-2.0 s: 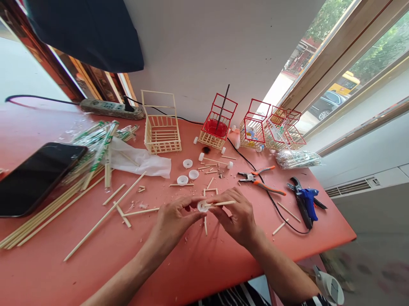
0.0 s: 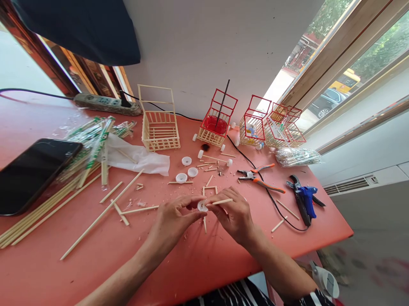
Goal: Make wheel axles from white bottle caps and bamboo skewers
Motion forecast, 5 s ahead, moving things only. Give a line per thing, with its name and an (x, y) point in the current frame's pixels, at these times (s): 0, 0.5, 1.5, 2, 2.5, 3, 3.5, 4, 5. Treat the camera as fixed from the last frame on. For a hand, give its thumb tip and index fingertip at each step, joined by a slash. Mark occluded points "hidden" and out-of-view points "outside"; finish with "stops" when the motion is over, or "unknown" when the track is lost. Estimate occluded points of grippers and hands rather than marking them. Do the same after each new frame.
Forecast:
short bamboo skewer with white cap wheel: (213, 203) (213, 204) (219, 196) (219, 197) (243, 181) (221, 196) (217, 199) (216, 201) (203, 190)
left hand: (205, 210)/(207, 200) (205, 210)/(207, 201) (207, 211)/(206, 190) (210, 210)/(204, 199) (121, 171)/(109, 148) (211, 211)/(207, 191) (207, 213)/(213, 197) (208, 211)/(212, 201) (200, 200)/(201, 190)
right hand: (208, 204)/(206, 209) (208, 204)/(205, 209) (214, 197)/(212, 200) (213, 198)/(213, 203) (237, 182)/(235, 187) (217, 195)/(215, 200) (212, 200)/(211, 204) (211, 202)/(211, 207) (210, 225)/(217, 223)

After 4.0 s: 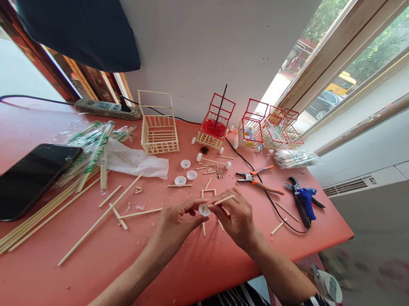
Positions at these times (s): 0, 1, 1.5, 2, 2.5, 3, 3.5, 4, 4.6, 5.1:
short bamboo skewer with white cap wheel: (215, 203) (202, 192) (201, 187) (198, 187) (211, 203) stops
left hand: (207, 213)/(211, 204) (199, 203)/(199, 193) (196, 203)/(191, 190) (195, 202)/(193, 189) (203, 208)/(206, 198) stops
right hand: (210, 204)/(209, 210) (208, 227)/(215, 225) unknown

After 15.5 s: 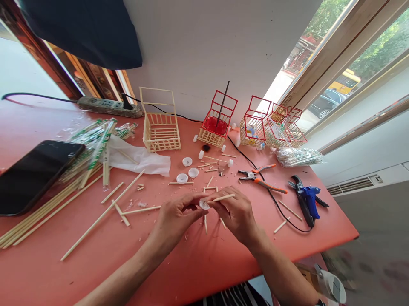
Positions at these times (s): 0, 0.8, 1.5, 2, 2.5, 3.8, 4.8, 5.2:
short bamboo skewer with white cap wheel: (215, 200) (227, 191) (222, 198) (214, 202) (206, 199) (239, 186) (193, 175) (194, 178)
white bottle cap: (182, 178) (182, 178) (182, 178) (182, 178) (182, 178) (184, 178) (160, 167) (183, 183)
left hand: (207, 208)/(209, 197) (188, 192)/(192, 180) (204, 199)/(207, 190) (206, 206)/(207, 194) (194, 195)/(196, 184) (186, 181)/(187, 176) (166, 171)/(163, 157) (186, 186)/(187, 172)
right hand: (209, 201)/(207, 206) (221, 192)/(217, 195) (218, 197)/(209, 197) (210, 203)/(203, 204) (219, 194)/(214, 186) (234, 190)/(234, 195) (204, 182)/(206, 185) (203, 180)/(203, 184)

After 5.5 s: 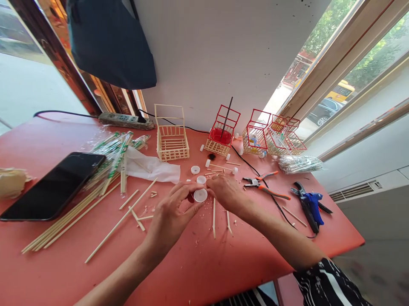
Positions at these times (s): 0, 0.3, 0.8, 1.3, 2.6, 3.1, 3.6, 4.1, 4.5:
white bottle cap: (201, 196) (201, 197) (204, 204) (205, 205) (204, 200) (202, 198) (201, 196) stops
blue hot glue gun: (313, 205) (313, 205) (313, 205) (314, 203) (325, 204) (325, 193) (264, 186) (240, 196) (233, 197)
left hand: (201, 198)/(205, 189) (201, 201)/(204, 192) (206, 209)/(205, 198) (207, 210)/(207, 199) (207, 204)/(206, 195) (205, 203)/(204, 192) (203, 201)/(202, 192) stops
right hand: (209, 188)/(210, 190) (218, 185)/(220, 185) (294, 196)/(293, 197) (309, 205)/(315, 203) (320, 205)/(321, 210) (322, 197)/(296, 193) (257, 198)/(235, 206) (238, 203)/(229, 212) (233, 207)/(231, 219)

